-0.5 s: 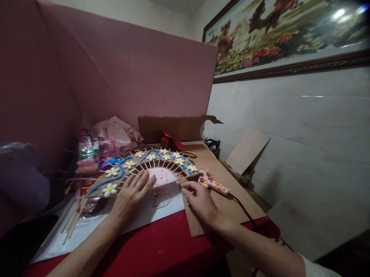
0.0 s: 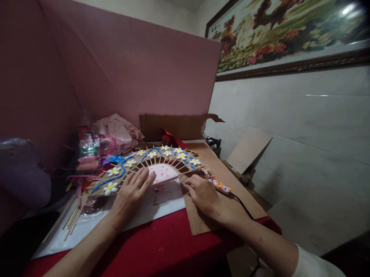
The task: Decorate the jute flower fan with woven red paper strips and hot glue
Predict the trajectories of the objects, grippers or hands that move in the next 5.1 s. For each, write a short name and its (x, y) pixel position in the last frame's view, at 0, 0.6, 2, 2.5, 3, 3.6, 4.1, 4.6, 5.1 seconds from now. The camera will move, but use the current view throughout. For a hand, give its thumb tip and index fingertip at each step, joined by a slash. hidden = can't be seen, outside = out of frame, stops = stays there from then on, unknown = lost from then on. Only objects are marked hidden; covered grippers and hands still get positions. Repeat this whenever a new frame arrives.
jute fan with white flowers: (151, 162) (149, 163) (147, 169) (146, 170) stops
left hand: (144, 186)/(154, 175) (144, 187)/(154, 177) (137, 196)/(153, 183) (146, 200)/(154, 183) (146, 201)/(154, 183) (143, 202)/(153, 186) (144, 203)/(153, 186) (142, 203)/(153, 186) (142, 205)/(153, 186)
right hand: (187, 184)/(184, 186) (212, 183)/(212, 176) (226, 181)/(221, 175) (203, 175)/(200, 174) (173, 172)/(173, 170) (147, 136)/(152, 147) (138, 140)/(147, 158) (135, 141)/(144, 155) (137, 151)/(140, 157)

